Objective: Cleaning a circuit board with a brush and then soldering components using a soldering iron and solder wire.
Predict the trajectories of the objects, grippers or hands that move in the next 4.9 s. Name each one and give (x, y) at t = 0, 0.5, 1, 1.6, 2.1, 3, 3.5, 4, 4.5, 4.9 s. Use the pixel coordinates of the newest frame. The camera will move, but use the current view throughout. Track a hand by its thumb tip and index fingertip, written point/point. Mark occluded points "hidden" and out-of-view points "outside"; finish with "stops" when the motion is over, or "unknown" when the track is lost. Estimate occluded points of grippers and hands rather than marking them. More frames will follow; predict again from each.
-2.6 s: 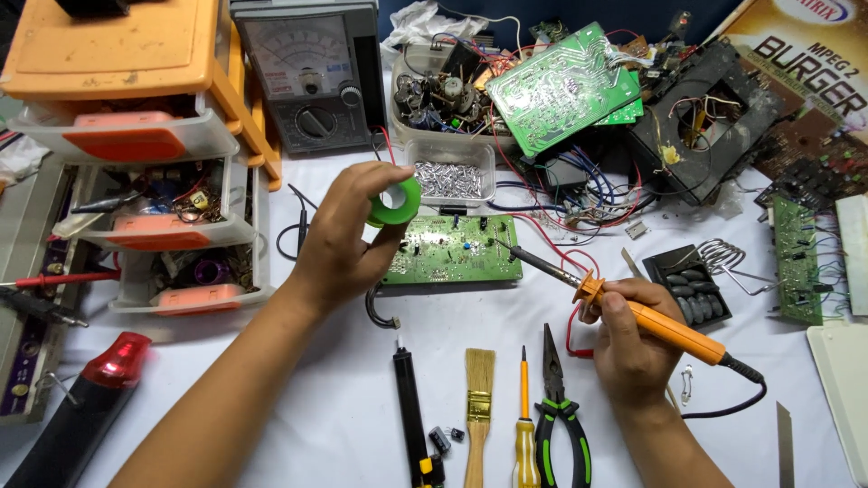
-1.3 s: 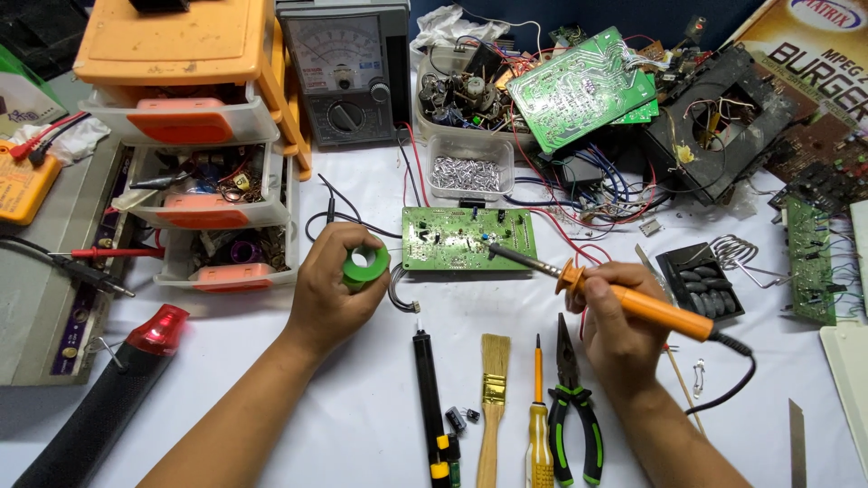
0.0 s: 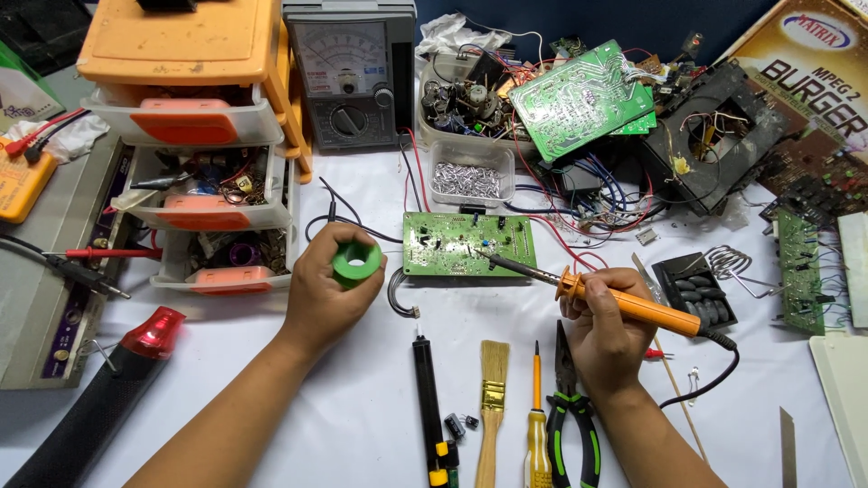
green solder wire spool: (355, 262) (350, 260) (350, 259) (369, 280) (424, 265) (430, 277) stops
left hand: (381, 262)/(369, 248) (377, 257)/(361, 246) (374, 253)/(358, 245) (393, 278)/(382, 265) (438, 272)/(448, 243) (436, 275)/(451, 247) (432, 274)/(442, 244) (435, 277)/(445, 248) stops

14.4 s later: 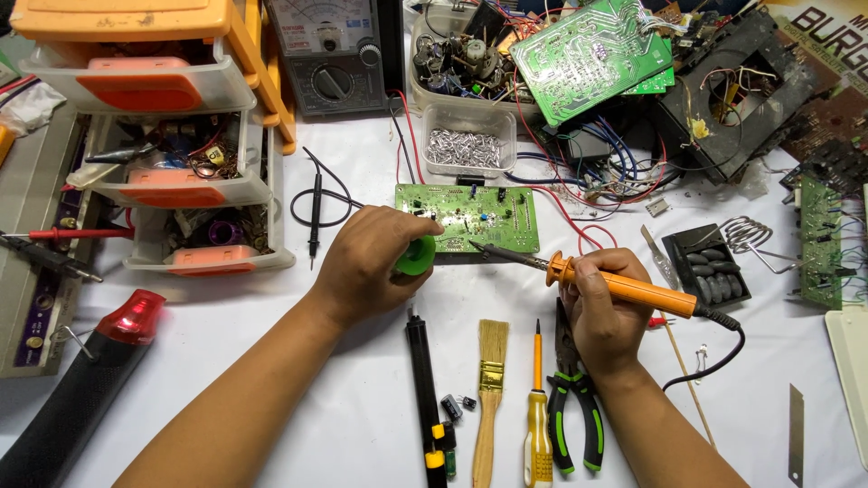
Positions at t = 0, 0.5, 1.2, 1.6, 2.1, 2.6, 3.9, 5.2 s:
green solder wire spool: (416, 255) (416, 255) (416, 256) (412, 252) (365, 216) (353, 197) (353, 196) (355, 207)
orange soldering iron: (585, 277) (584, 277) (583, 277) (608, 270) (632, 262) (624, 262) (706, 215) (607, 215)
left hand: (430, 252)/(438, 227) (432, 253)/(438, 228) (430, 253)/(439, 227) (427, 252)/(432, 223) (392, 214)/(382, 188) (377, 204)/(352, 164) (380, 202)/(360, 166) (371, 207)/(373, 189)
right hand: (586, 262)/(575, 269) (587, 262)/(576, 270) (584, 263)/(573, 271) (610, 254)/(598, 261) (639, 244)/(624, 249) (630, 245)/(617, 247) (723, 196)/(710, 203) (609, 197)/(596, 202)

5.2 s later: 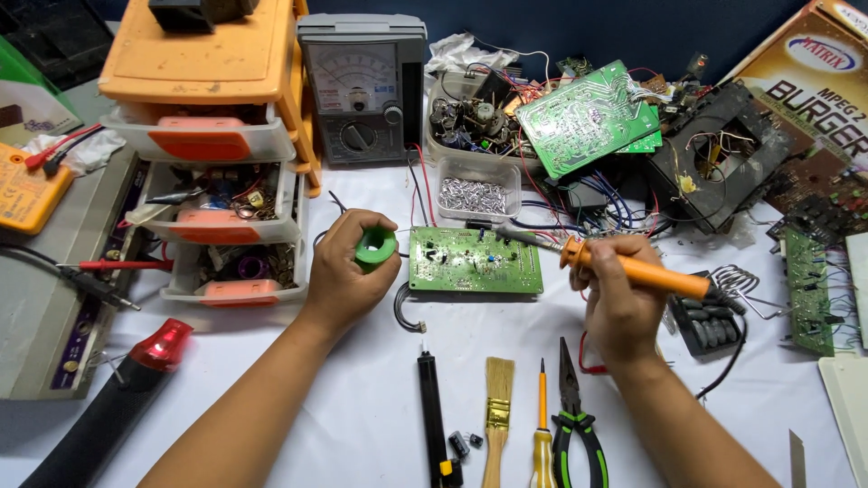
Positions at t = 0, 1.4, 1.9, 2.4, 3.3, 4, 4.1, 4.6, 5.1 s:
green solder wire spool: (374, 248) (398, 227) (400, 235) (408, 238) (412, 241) stops
orange soldering iron: (605, 262) (579, 256) (573, 274) (567, 263) (565, 247) stops
left hand: (389, 248)/(392, 233) (411, 223)/(415, 201) (406, 239)/(422, 209) (411, 236)/(429, 210) (416, 238)/(431, 215) stops
right hand: (606, 245)/(594, 249) (586, 243)/(571, 250) (567, 254)/(563, 268) (572, 241)/(561, 256) (570, 224)/(553, 244) (567, 221)/(554, 242) stops

